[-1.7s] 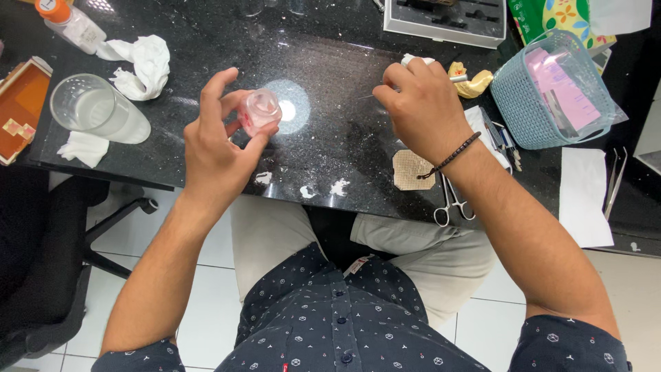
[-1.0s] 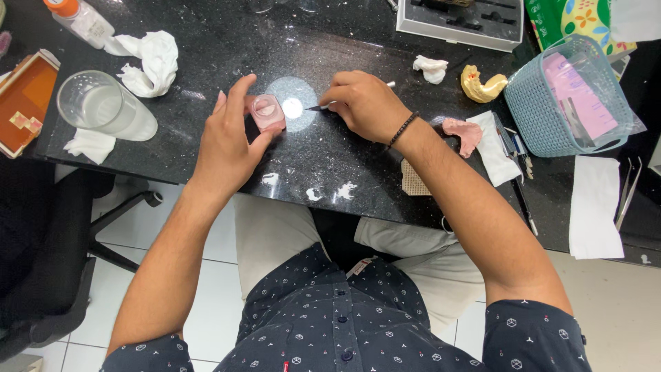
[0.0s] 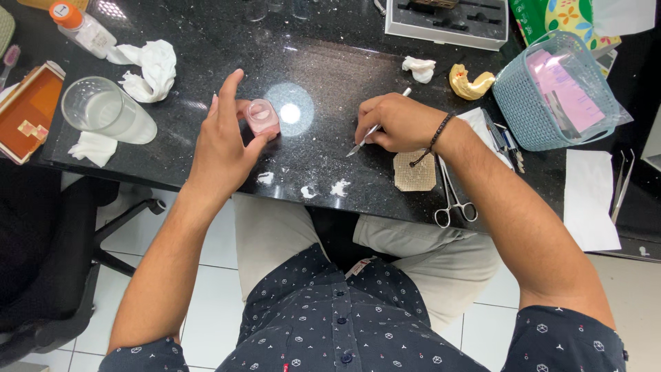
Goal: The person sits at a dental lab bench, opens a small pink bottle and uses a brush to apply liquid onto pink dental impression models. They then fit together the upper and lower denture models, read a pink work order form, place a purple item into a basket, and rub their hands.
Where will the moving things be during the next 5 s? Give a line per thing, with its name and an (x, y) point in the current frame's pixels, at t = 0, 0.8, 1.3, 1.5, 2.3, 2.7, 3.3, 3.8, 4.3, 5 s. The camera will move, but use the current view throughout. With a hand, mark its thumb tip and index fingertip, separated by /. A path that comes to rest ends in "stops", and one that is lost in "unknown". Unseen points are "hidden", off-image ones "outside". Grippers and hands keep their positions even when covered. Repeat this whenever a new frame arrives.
small pink powder bottle: (261, 118) (329, 157) (347, 158) (346, 158) (224, 98) (268, 160) (374, 273) (391, 284) (381, 285) (386, 298)
white bottle cap with red label: hidden (222, 142) (222, 142) (222, 142) (222, 142) (222, 142) (222, 142) (229, 144) (383, 267) (366, 292)
metal scalpel: (375, 126) (401, 128) (388, 131) (389, 132) (456, 233) (479, 267) (402, 293) (418, 306) (410, 307) (411, 311)
left hand: (273, 135)/(240, 71) (334, 175)/(313, 108) (352, 178)/(333, 105) (354, 178)/(332, 105) (242, 115)/(177, 56) (278, 179)/(232, 121) (362, 284)/(368, 238) (236, 142)/(234, 119) (379, 276)/(371, 267) (382, 305)/(376, 280)
right hand: (370, 141)/(357, 144) (392, 144)/(381, 140) (381, 143)/(361, 125) (384, 139)/(357, 112) outside (475, 250)/(448, 254) (367, 294)/(373, 256) (382, 306)/(390, 269) (372, 308)/(384, 270) (372, 310)/(392, 281)

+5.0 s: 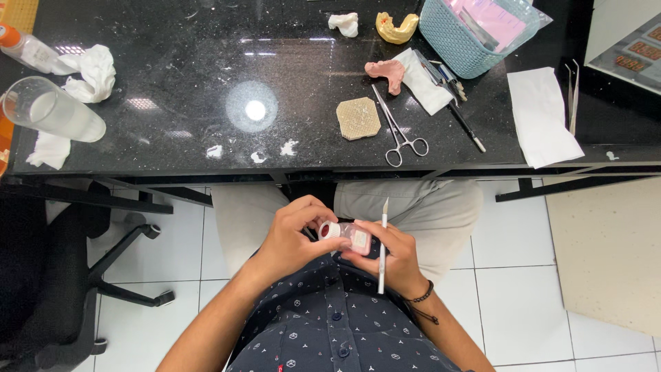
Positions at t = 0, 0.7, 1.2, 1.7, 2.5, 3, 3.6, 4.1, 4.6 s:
small pink powder bottle: (353, 238) (354, 245) (356, 236) (356, 236) (354, 238) (359, 235) (415, 282) (221, 24) (110, 4)
white bottle cap with red label: (328, 231) (328, 233) (331, 232) (329, 232) (334, 232) (351, 251) (389, 292) (195, 1) outside
metal scalpel: (383, 248) (382, 252) (387, 246) (385, 251) (386, 247) (378, 247) (442, 253) (460, 181) (480, 148)
left hand: (346, 241)/(337, 219) (348, 233)/(335, 229) (334, 250)/(338, 225) (339, 248)/(329, 229) (336, 241)/(337, 221) (343, 209)/(332, 225) (400, 297)/(355, 272) (225, 11)/(185, 9) (119, 0)/outside
right hand: (346, 256)/(358, 222) (344, 257)/(358, 225) (349, 257)/(361, 219) (351, 251)/(364, 222) (349, 254)/(362, 220) (347, 244)/(364, 216) (438, 296)/(413, 249) (453, 149)/(443, 154) (456, 159)/(491, 105)

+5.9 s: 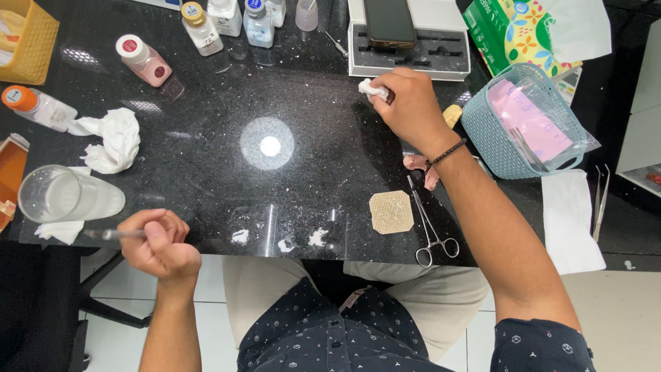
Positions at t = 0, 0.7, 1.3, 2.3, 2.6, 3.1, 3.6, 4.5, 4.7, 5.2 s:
metal scalpel: (126, 235) (130, 229) (139, 220) (139, 214) (143, 217) (147, 213) (334, 128) (545, 239) (543, 205) (529, 200)
small crumpled white tissue: (374, 90) (261, 113) (359, 94) (419, 126) (409, 120) (375, 131) (375, 131) (379, 141) stops
left hand: (153, 220)/(156, 212) (155, 211)/(156, 207) (166, 204)/(165, 203) (170, 199)/(168, 203) (172, 200)/(169, 203) (177, 201)/(179, 198) (337, 153)/(351, 159) (366, 148)/(384, 128) (362, 150)/(379, 133) (376, 141)/(378, 133)
right hand: (373, 99)/(374, 89) (259, 110)/(253, 100) (358, 87)/(362, 80) (412, 123)/(412, 119) (409, 114)/(410, 109) (432, 101)/(407, 75) (406, 140)/(420, 130) (563, 240)/(548, 237) (543, 217)/(539, 217) (522, 217)/(543, 200)

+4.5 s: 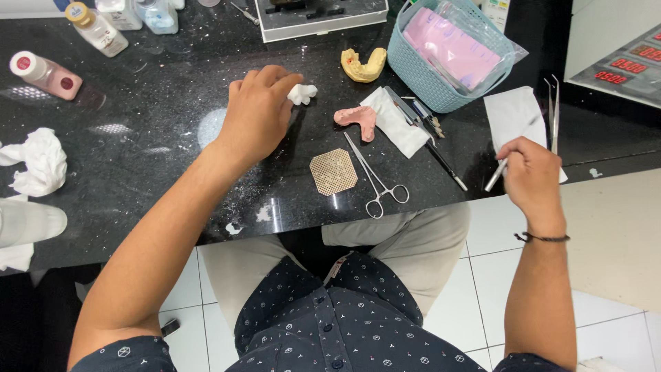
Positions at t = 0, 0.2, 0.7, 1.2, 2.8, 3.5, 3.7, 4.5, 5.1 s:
metal scalpel: (506, 160) (498, 126) (473, 122) (471, 132) stops
beige honeycomb firing tray: (333, 172) (333, 172) (333, 172) (332, 174) outside hidden hidden hidden hidden
left hand: (288, 104)/(299, 78) (293, 109)/(305, 87) (297, 95)/(300, 86) (302, 113)/(298, 75) (237, 150)/(224, 131) (245, 155)/(229, 140) (255, 162)/(247, 152) (261, 197)/(253, 148) (335, 272)/(333, 260)
right hand: (516, 155)/(501, 156) (493, 137)/(490, 138) (460, 138)/(475, 115) (345, 197)/(324, 157) outside unknown

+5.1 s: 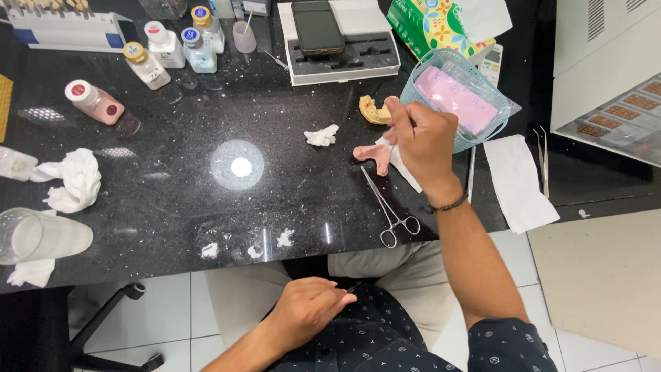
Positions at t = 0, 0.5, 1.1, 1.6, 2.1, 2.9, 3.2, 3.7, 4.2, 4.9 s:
yellow dental model: (374, 112) (359, 111) (339, 245) (326, 249) (307, 253) (317, 272) (323, 260) (329, 244) (341, 246) (344, 239)
pink dental model: (374, 156) (374, 156) (374, 156) (374, 156) (374, 153) (406, 226) (418, 236) (402, 243) (356, 258) (358, 253)
left hand: (352, 298)/(350, 286) (319, 286)/(321, 279) (350, 280)/(316, 209) (329, 262)/(331, 226) (314, 269)/(319, 232) (288, 257)/(328, 242) (301, 253)/(332, 234) (309, 240)/(332, 217) (330, 253)/(343, 222) (338, 257)/(346, 226)
right hand: (387, 114)/(386, 113) (372, 128)/(370, 114) (352, 271)/(353, 248) (332, 285)/(329, 258) (383, 152)/(393, 140) (432, 217)/(405, 205) (437, 226)/(403, 215) (412, 245)/(393, 211) (338, 290)/(362, 255) (344, 281)/(368, 253)

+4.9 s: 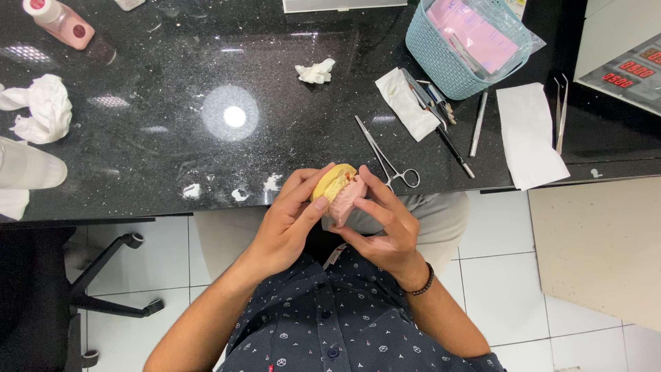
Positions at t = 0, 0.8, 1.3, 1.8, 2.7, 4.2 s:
yellow dental model: (332, 183) (344, 190) (346, 125) (339, 124) (342, 134) (343, 141)
pink dental model: (347, 199) (354, 209) (338, 145) (333, 142) (345, 156) (343, 163)
left hand: (324, 200)/(334, 169) (352, 222)/(344, 171) (333, 148)/(347, 112) (327, 147)/(339, 113) (331, 155)/(331, 118) (331, 168)/(335, 122)
right hand: (330, 228)/(356, 197) (333, 221)/(363, 207) (352, 146)/(356, 107) (345, 146)/(346, 110) (345, 159)/(349, 124) (353, 168)/(355, 130)

